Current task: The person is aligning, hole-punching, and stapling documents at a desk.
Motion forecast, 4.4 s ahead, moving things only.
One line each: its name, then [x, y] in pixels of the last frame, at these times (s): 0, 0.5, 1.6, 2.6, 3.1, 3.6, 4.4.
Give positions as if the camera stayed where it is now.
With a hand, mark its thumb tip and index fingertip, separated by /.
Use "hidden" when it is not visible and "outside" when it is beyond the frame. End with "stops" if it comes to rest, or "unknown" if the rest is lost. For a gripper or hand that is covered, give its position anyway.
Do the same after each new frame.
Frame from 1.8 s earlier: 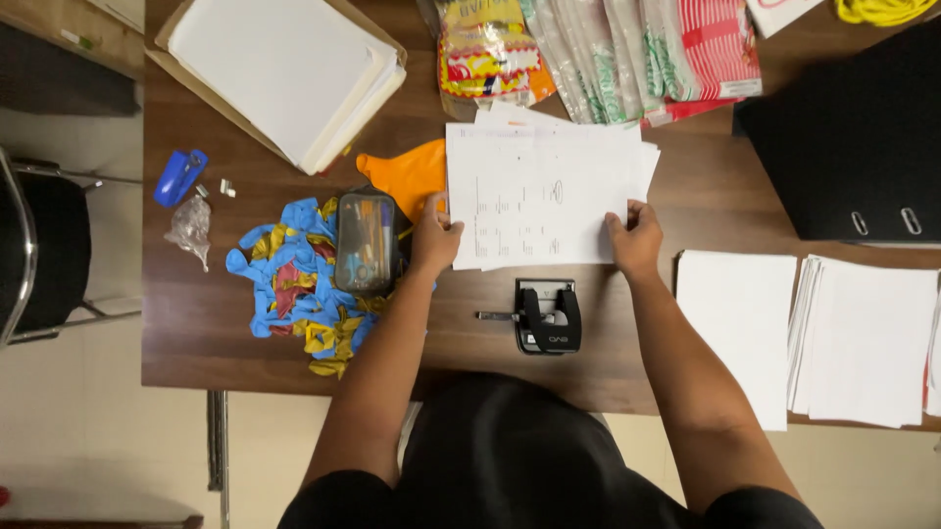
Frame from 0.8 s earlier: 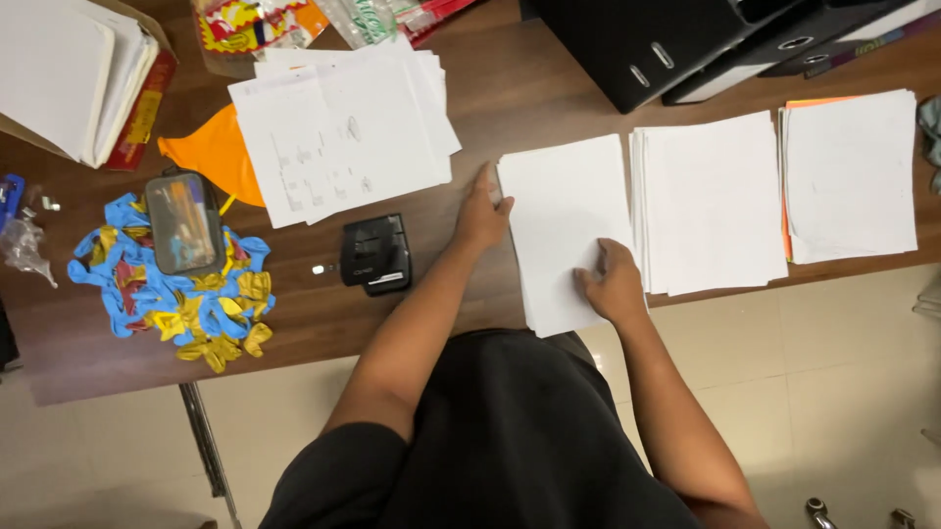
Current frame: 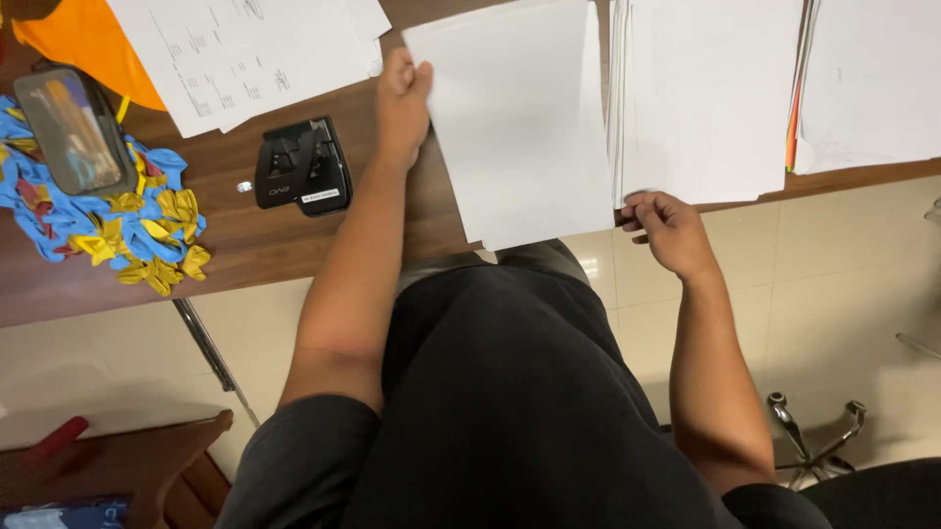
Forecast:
white paper sheet: [518, 125] [490, 135] [576, 124] [449, 50] [466, 130] [409, 201] [353, 254]
left hand: [428, 63]/[433, 66] [390, 77]/[397, 70] [524, 154]/[512, 148] [460, 140]/[452, 113] [279, 190]/[316, 155] [297, 234]/[306, 217] [258, 255]/[273, 243]
right hand: [640, 205]/[626, 205] [552, 176]/[566, 136] [584, 149]/[591, 133] [638, 137]/[622, 105] [594, 133]/[590, 121] [521, 191]/[523, 163] [415, 210]/[437, 227]

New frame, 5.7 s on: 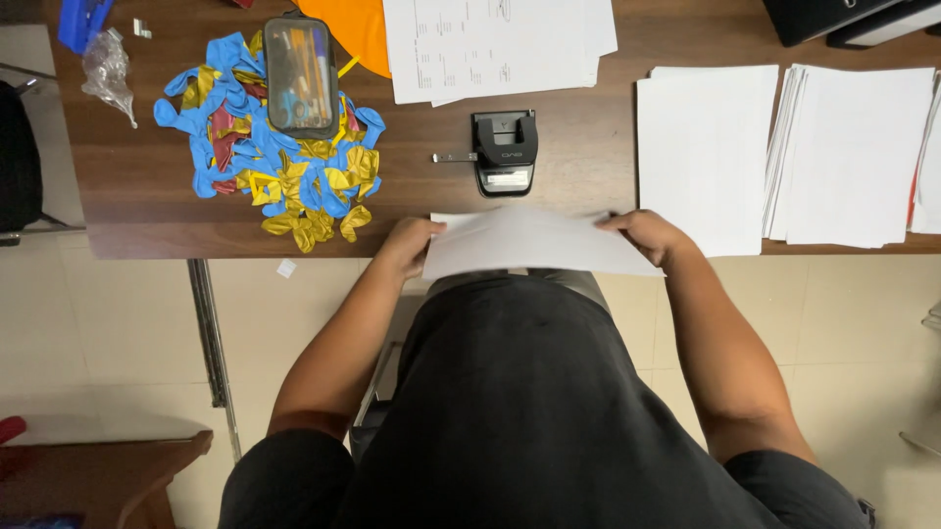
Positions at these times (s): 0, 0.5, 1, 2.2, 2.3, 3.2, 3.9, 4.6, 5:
white paper sheet: [532, 244] [555, 226] [592, 212] [648, 271] [642, 260] [688, 209] [789, 184] [764, 201] [707, 195]
left hand: [444, 228]/[447, 232] [441, 184]/[458, 181] [482, 125]/[501, 111] [668, 201]/[653, 193] [652, 183]/[642, 171] [662, 136]/[654, 129] [766, 111]/[762, 55] [749, 119]/[748, 60] [687, 113]/[685, 118]
right hand: [597, 222]/[603, 231] [688, 166]/[672, 183] [756, 126]/[718, 147] [625, 171]/[598, 163] [636, 161]/[624, 150] [799, 184]/[809, 182] [893, 152]/[914, 150] [863, 152]/[886, 158] [808, 142]/[840, 143]

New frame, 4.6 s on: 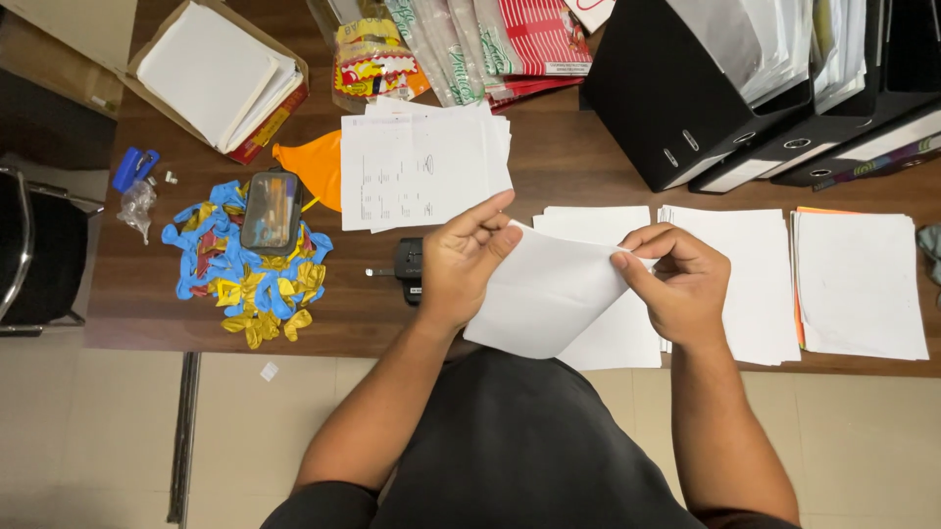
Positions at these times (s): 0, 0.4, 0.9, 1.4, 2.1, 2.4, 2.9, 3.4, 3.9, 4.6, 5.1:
white paper sheet: [547, 291] [509, 285] [491, 277] [523, 294] [475, 287] [463, 335] [420, 295] [404, 334] [417, 322] [409, 304] [409, 305]
left hand: [514, 230]/[510, 193] [476, 225]/[490, 230] [446, 211]/[466, 219] [476, 224]/[486, 244] [393, 225]/[415, 211] [380, 233]/[398, 240] [305, 267]/[372, 256] [333, 302]/[342, 296] [356, 291]/[358, 295] [354, 270]/[355, 278] [357, 268]/[360, 279]
right hand: [617, 257]/[633, 262] [576, 249]/[596, 250] [576, 237]/[586, 218] [614, 213]/[625, 215] [531, 289]/[480, 301] [499, 296]/[452, 322] [482, 290]/[480, 275] [517, 354]/[496, 341] [467, 298]/[476, 305] [461, 281]/[468, 294] [461, 280]/[466, 293]

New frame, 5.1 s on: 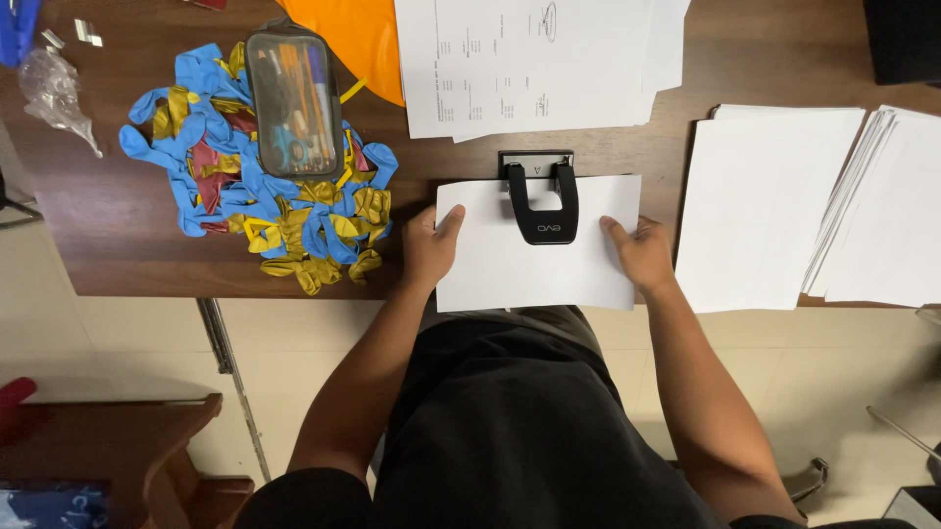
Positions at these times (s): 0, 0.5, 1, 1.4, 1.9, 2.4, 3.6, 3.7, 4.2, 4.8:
white paper sheet: [535, 254] [534, 251] [534, 252] [531, 253] [509, 247] [506, 247] [529, 258] [525, 270] [556, 296] [595, 86]
left hand: [463, 208]/[460, 214] [454, 202]/[450, 224] [452, 204]/[440, 236] [449, 205]/[450, 225] [450, 207]/[455, 217] [446, 208]/[455, 214] [448, 221]/[454, 231] [455, 235]/[453, 244] [482, 288]/[491, 279] [492, 135]/[492, 129]
right hand: [604, 220]/[603, 229] [603, 217]/[604, 232] [605, 218]/[604, 226] [615, 213]/[622, 212] [503, 264]/[526, 282] [505, 264]/[531, 284] [600, 221]/[589, 232] [635, 207]/[627, 212] [652, 315]/[640, 308] [733, 102]/[721, 95]

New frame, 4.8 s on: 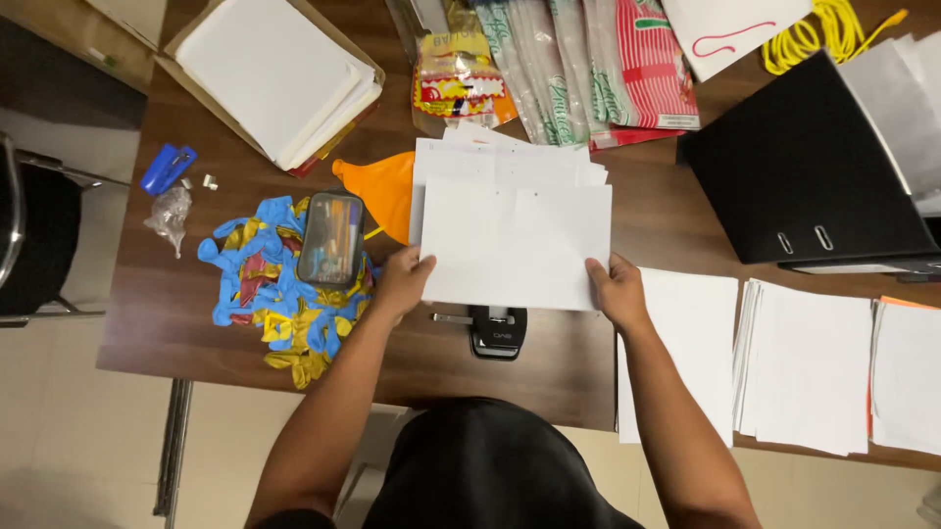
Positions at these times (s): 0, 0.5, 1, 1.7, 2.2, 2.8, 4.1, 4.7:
white paper sheet: [515, 245] [479, 185] [484, 204] stops
white paper sheet: [681, 350] [681, 350] [681, 350] [647, 348] [724, 336] [729, 374] [547, 386] [477, 335]
left hand: [437, 258]/[440, 257] [415, 208]/[412, 217] [536, 272]/[532, 271] [624, 314]/[616, 313] [711, 333]/[694, 325] [695, 379]/[693, 364] [462, 378]/[465, 355] [386, 339]/[387, 310]
right hand: [591, 256]/[587, 254] [559, 230]/[568, 223] [673, 375]/[665, 367] [673, 379]/[666, 379] [745, 355]/[741, 339] [709, 379]/[709, 374] [624, 377]/[623, 367] [577, 302]/[575, 299]

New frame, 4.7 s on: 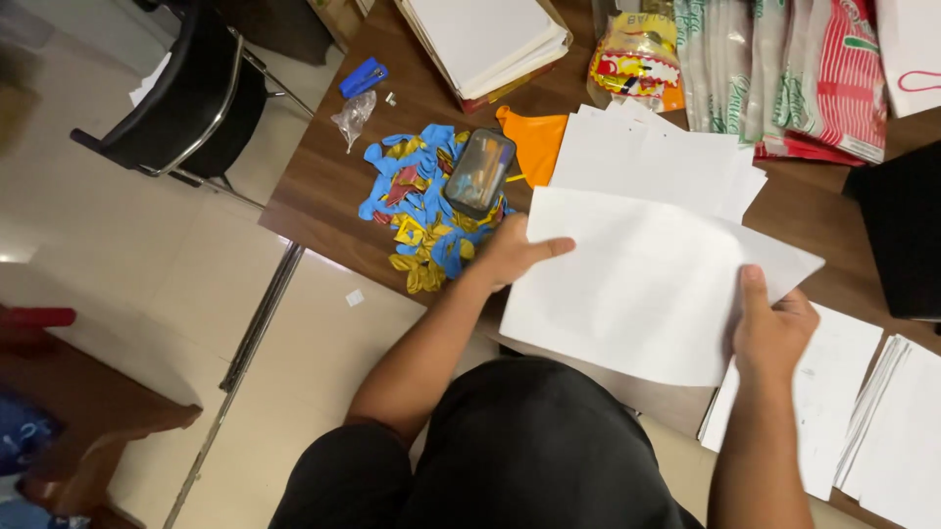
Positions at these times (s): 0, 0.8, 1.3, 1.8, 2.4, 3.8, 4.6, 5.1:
white paper sheet: [640, 284] [711, 364] [849, 434] [921, 471] [905, 435] [859, 402] [863, 390] [844, 385]
left hand: [571, 249]/[570, 232] [725, 287]/[743, 274] [899, 370]/[889, 373] [927, 398]/[922, 397] [889, 380]/[876, 377] [844, 355]/[834, 352] [867, 341]/[864, 337] [830, 342]/[824, 340]
right hand: [765, 272]/[754, 276] [819, 321]/[774, 301] [845, 350]/[816, 326] [907, 346]/[847, 348] outside [923, 422]/outside [917, 414]/[903, 401] [925, 418]/[911, 418]

